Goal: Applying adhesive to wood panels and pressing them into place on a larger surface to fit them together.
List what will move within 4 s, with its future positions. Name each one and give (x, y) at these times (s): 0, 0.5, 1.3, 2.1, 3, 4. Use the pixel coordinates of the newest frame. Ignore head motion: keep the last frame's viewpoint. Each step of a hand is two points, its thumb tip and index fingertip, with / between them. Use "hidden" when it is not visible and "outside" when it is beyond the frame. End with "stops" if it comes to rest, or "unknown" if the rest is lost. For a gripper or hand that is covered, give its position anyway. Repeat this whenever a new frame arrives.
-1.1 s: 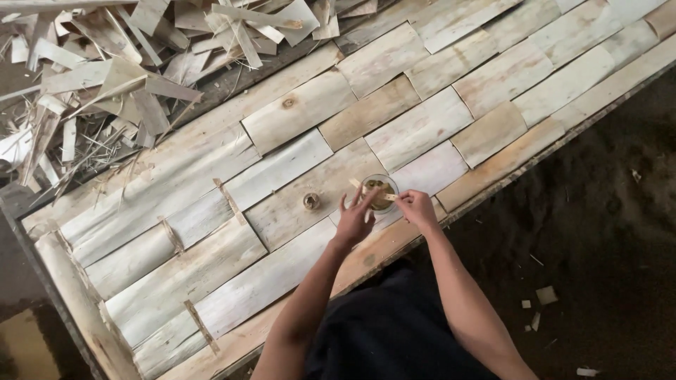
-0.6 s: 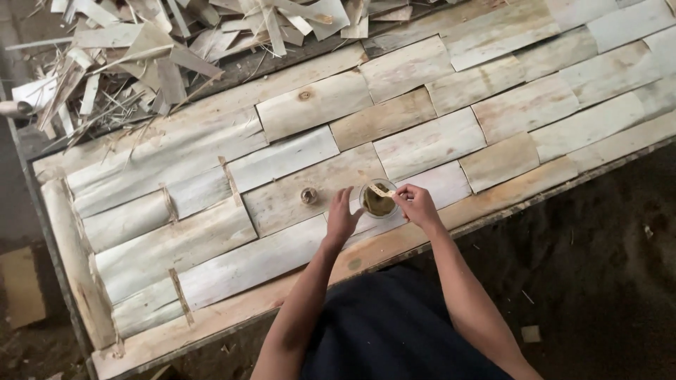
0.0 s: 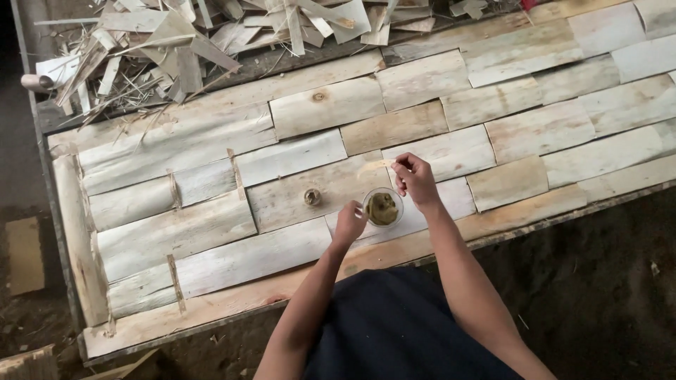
strip of brown paper tape: (377, 165) (356, 175) (367, 192) (359, 173) (347, 150) (347, 152)
left hand: (365, 214)/(362, 207) (317, 181)/(336, 178) (340, 188)/(337, 185) (333, 189)/(328, 189) (353, 174)/(349, 175) (353, 175)/(350, 176)
right hand: (394, 165)/(394, 167) (390, 170)/(391, 172) (398, 197)/(399, 200) (388, 158)/(389, 159) (337, 119)/(341, 115) (336, 122)/(335, 110)

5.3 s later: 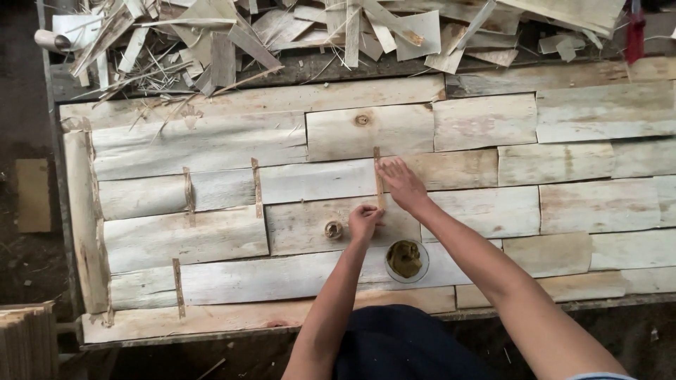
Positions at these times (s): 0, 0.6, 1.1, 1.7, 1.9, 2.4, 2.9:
left hand: (384, 210)/(377, 208) (361, 206)/(365, 185) (364, 202)/(366, 183) (329, 161)/(305, 143) (330, 159)/(307, 140) (328, 157)/(309, 136) (354, 198)/(359, 193)
right hand: (392, 182)/(376, 169) (394, 188)/(375, 173) (397, 194)/(376, 180) (420, 144)/(425, 126) (420, 137)/(429, 122) (421, 140)/(430, 122) (406, 251)/(408, 246)

